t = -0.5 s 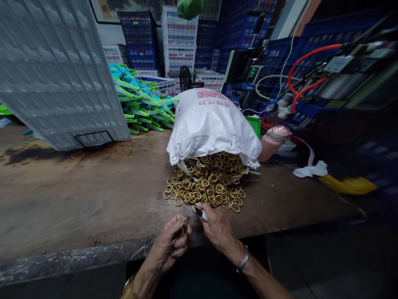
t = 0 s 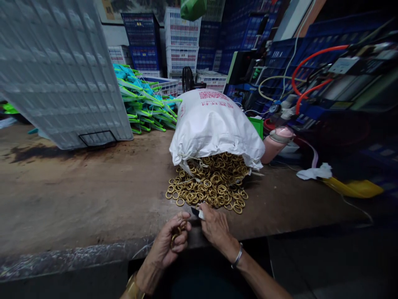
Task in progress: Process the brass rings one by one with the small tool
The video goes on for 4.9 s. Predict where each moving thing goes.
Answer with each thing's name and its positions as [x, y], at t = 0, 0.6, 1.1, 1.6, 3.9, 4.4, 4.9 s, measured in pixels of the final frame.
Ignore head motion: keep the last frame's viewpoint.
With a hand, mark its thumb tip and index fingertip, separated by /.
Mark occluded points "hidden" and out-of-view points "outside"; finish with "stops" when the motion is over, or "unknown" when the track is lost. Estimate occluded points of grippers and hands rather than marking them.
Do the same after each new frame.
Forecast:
small knife with white-wrapped handle: [198, 213] [209, 213] [206, 213] [207, 215] [214, 208] [216, 217] [219, 223]
left hand: [182, 219]/[186, 217] [192, 214]/[192, 218] [196, 218]/[194, 225] [194, 217]/[190, 223] unknown
right hand: [205, 216]/[198, 212] [197, 214]/[200, 221] [196, 212]/[200, 219] [200, 213]/[199, 218] [208, 205]/[206, 204] [210, 215]/[207, 211] [210, 218]/[208, 221]

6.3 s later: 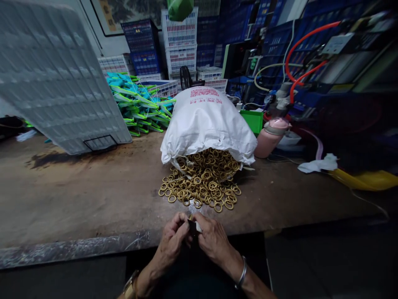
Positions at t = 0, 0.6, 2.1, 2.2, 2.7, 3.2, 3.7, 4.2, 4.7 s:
small knife with white-wrapped handle: [197, 226] [195, 223] [196, 207] [196, 208] [196, 207] [195, 209] [191, 219] [186, 198] [182, 193]
brass ring: hidden hidden [186, 208] [182, 209] [183, 213] [184, 216] [182, 213] [172, 217] hidden
left hand: [190, 221]/[188, 225] [187, 221]/[187, 226] [176, 208]/[175, 213] [179, 208]/[180, 210] [184, 212]/[183, 219] [182, 213]/[183, 223] [181, 212]/[180, 220] [172, 211]/[176, 218] [167, 211]/[170, 214]
right hand: [204, 233]/[192, 225] [199, 229]/[190, 228] [188, 206]/[188, 211] [187, 209]/[188, 214] [186, 207]/[188, 217] [186, 208]/[187, 216] [196, 224]/[186, 220] [190, 201]/[185, 195] [185, 194]/[183, 192]

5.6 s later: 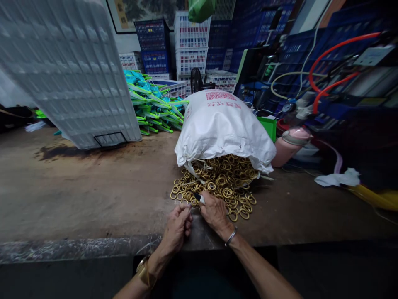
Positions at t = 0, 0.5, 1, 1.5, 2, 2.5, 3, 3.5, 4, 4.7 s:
small knife with white-wrapped handle: [200, 199] [205, 205] [206, 208] [205, 209] [203, 211] [209, 202] [207, 207] [209, 207] [199, 217] [198, 201]
brass ring: hidden hidden hidden hidden hidden [203, 202] [196, 208] [198, 212] [192, 213] [184, 225]
left hand: [191, 207]/[189, 207] [197, 205]/[196, 209] [196, 208]/[197, 211] [196, 210]/[197, 214] [193, 203]/[191, 208] [191, 204]/[189, 207] [199, 212]/[198, 218] [198, 214]/[198, 217] [196, 211]/[193, 220] [183, 217]/[185, 224]
right hand: [205, 202]/[201, 201] [203, 207]/[199, 202] [200, 206]/[196, 202] [196, 206]/[200, 216] [193, 208]/[196, 216] [201, 201]/[202, 202] [198, 204]/[202, 213] [200, 203]/[201, 213] [205, 221]/[199, 218] [203, 204]/[201, 203]

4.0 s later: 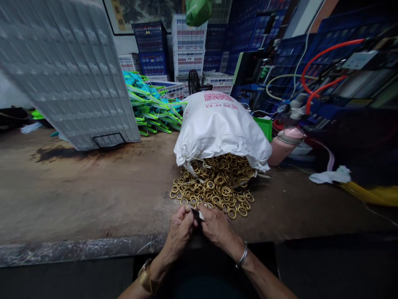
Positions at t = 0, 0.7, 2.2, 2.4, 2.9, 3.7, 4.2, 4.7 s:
small knife with white-wrapped handle: [198, 215] [198, 199] [205, 208] [206, 205] [206, 205] [205, 205] [207, 208] [200, 213]
brass ring: [192, 211] [184, 223] hidden hidden hidden hidden hidden hidden
left hand: [195, 209]/[193, 218] [183, 215]/[185, 222] [195, 205]/[194, 208] [194, 204]/[193, 208] [195, 209]/[195, 215] [192, 209]/[193, 217] [194, 210]/[194, 219] [194, 208]/[193, 215]
right hand: [205, 219]/[199, 217] [202, 202]/[201, 202] [197, 208]/[199, 214] [198, 201]/[200, 210] [197, 202]/[199, 212] [196, 204]/[199, 215] [197, 206]/[199, 213] [201, 215]/[197, 216]

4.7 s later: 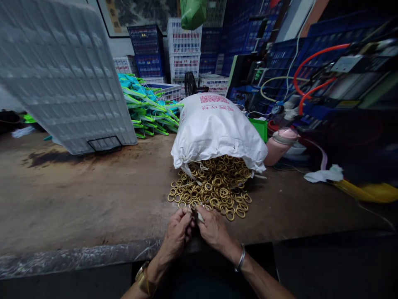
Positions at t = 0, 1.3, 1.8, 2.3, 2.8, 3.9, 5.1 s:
small knife with white-wrapped handle: [198, 216] [197, 207] [214, 207] [212, 211] [210, 212] [206, 213] [198, 219]
second handful of brass rings: hidden [170, 234] [181, 231] [184, 231] [188, 236] [189, 240] [186, 240]
brass ring: hidden hidden [202, 210] [198, 213] [197, 219] [197, 219] [191, 217]
left hand: [192, 211]/[191, 218] [173, 218]/[173, 221] [188, 216]/[187, 214] [190, 214]/[189, 214] [197, 218]/[196, 216] [196, 220]/[195, 228] [192, 218]/[189, 225]
right hand: [200, 218]/[195, 219] [201, 209]/[196, 208] [203, 208]/[202, 209] [201, 212]/[196, 208] [198, 216]/[194, 214] [196, 212]/[201, 226] [203, 225]/[194, 220]

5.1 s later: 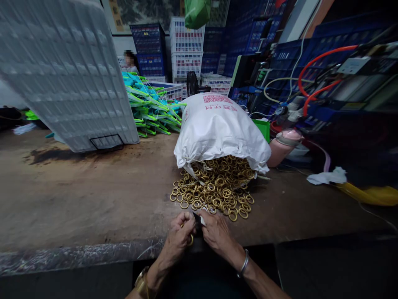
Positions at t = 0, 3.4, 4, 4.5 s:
small knife with white-wrapped handle: [200, 219] [206, 216] [217, 214] [216, 212]
second handful of brass rings: [190, 240] hidden [201, 239] [196, 236]
brass ring: hidden [194, 219] [206, 215] [203, 215]
left hand: [196, 218]/[192, 224] [193, 213]/[193, 218] [207, 215]/[206, 224] [201, 212]/[201, 219]
right hand: [206, 225]/[197, 220] [197, 213]/[195, 214] [207, 211]/[206, 216] [207, 209]/[204, 214]

